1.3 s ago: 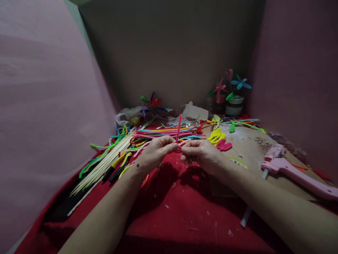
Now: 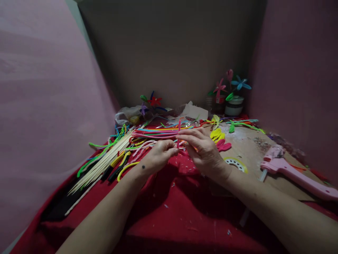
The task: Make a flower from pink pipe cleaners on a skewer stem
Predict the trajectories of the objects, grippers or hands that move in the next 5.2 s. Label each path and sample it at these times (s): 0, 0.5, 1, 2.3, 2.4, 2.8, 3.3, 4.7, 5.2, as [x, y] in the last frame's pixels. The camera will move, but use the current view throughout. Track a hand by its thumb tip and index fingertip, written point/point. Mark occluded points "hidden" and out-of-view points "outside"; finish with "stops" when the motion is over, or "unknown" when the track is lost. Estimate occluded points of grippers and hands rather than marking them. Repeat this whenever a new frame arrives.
pink pipe cleaner: [178, 143] [181, 150] [182, 153] [185, 155] [185, 156] [187, 151] [184, 148] [185, 150] [187, 150]
left hand: [180, 150]/[177, 155] [184, 151]/[182, 154] [185, 159]/[184, 152] [188, 157]/[183, 162] [189, 156]/[184, 162] [191, 152]/[190, 161] [188, 150]/[183, 158] [184, 145]/[183, 152] [187, 156]/[182, 164]
right hand: [185, 145]/[177, 141] [182, 156]/[185, 159] [181, 155]/[184, 157] [185, 145]/[186, 146] [185, 145]/[187, 145] [187, 142]/[189, 145] [186, 142]/[187, 146] [187, 143]/[189, 144] [189, 142]/[190, 144]

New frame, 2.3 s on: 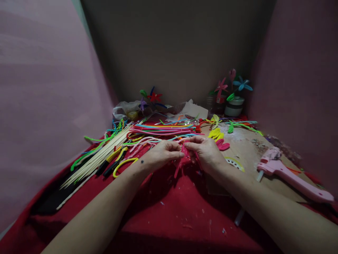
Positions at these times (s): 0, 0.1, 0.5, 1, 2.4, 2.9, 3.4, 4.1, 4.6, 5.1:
pink pipe cleaner: [183, 153] [183, 154] [186, 149] [183, 146] [184, 148] [186, 148] [183, 145] [185, 144] stops
left hand: [186, 155]/[181, 160] [188, 154]/[183, 160] [190, 150]/[189, 159] [187, 148]/[182, 155] [183, 143]/[182, 150] [186, 154]/[180, 162] [185, 142]/[181, 144] [185, 147]/[183, 156] [188, 152]/[182, 148] [188, 156]/[186, 154]

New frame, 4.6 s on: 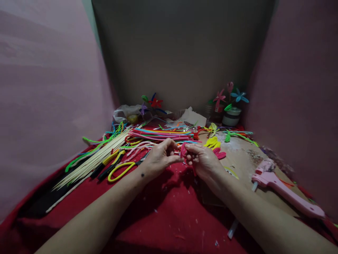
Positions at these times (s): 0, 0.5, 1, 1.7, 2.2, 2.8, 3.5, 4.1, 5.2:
pink pipe cleaner: [183, 152] [184, 154] [182, 152] [181, 144] [179, 144] [181, 148] [182, 153] [181, 153] [176, 156]
left hand: [185, 159]/[179, 155] [185, 163]/[183, 161] [184, 155]/[181, 157] [179, 150]/[177, 150] [177, 151]/[175, 150] [182, 151]/[180, 150] [179, 157]/[178, 158] [175, 156]/[174, 159] [181, 151]/[178, 152]
right hand: [185, 146]/[186, 149] [186, 146]/[187, 148] [185, 147]/[185, 148] [189, 140]/[190, 143] [187, 145]/[186, 147] [179, 150]/[178, 154] [185, 144]/[186, 149] [184, 145]/[187, 150] [174, 155]/[178, 163]

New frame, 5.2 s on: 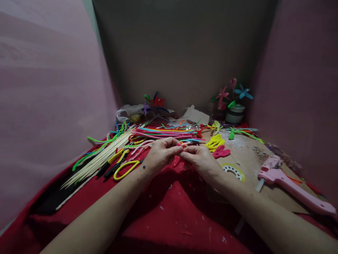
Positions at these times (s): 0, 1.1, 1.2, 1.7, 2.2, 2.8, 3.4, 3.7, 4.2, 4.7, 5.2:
pink pipe cleaner: [180, 154] [179, 155] [179, 154] [182, 153] [190, 142] [190, 146] [186, 149] [183, 150] [181, 153] stops
left hand: [185, 148]/[182, 149] [183, 149]/[178, 154] [183, 148]/[178, 152] [184, 150]/[182, 153] [177, 143]/[176, 147] [191, 155]/[185, 160] [183, 147]/[178, 152] [184, 150]/[183, 151] [181, 157]/[183, 156] [181, 156]/[181, 154] [181, 155]/[181, 154]
right hand: [177, 153]/[182, 160] [177, 158]/[183, 164] [178, 158]/[184, 164] [179, 154]/[185, 159] [186, 145]/[189, 150] [185, 147]/[187, 151] [182, 151]/[184, 156] [182, 156]/[185, 158] [182, 159]/[182, 160] stops

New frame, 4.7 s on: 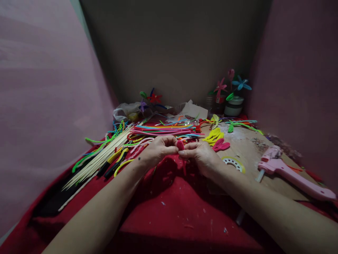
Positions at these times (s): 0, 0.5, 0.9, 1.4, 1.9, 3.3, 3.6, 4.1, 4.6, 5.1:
pink pipe cleaner: [181, 147] [180, 148] [183, 150] [183, 155] [188, 144] [182, 141] stops
left hand: [180, 152]/[180, 149] [180, 151]/[180, 149] [183, 147]/[183, 146] [182, 144]/[180, 148] [180, 142]/[177, 148] [183, 144]/[182, 148] [183, 144]/[182, 148] [184, 145]/[183, 150] [187, 148]/[186, 150] [185, 149]/[184, 152]
right hand: [178, 154]/[181, 154] [179, 155]/[180, 154] [179, 155]/[183, 155] [178, 154]/[183, 160] [184, 143]/[186, 147] [185, 143]/[185, 144] [185, 143]/[185, 144] [187, 143]/[189, 139] [185, 142]/[186, 146] [183, 144]/[184, 147]

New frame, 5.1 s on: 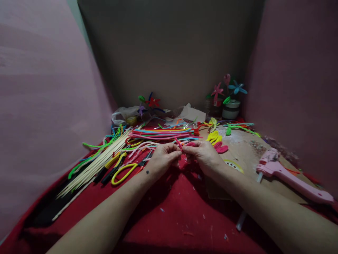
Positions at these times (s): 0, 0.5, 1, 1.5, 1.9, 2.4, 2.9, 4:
right hand: [181, 148]/[183, 151] [181, 150]/[182, 151] [181, 150]/[183, 152] [181, 150]/[184, 154] [185, 140]/[184, 149] [185, 139]/[186, 149] [188, 140]/[189, 146] [186, 141]/[188, 147]

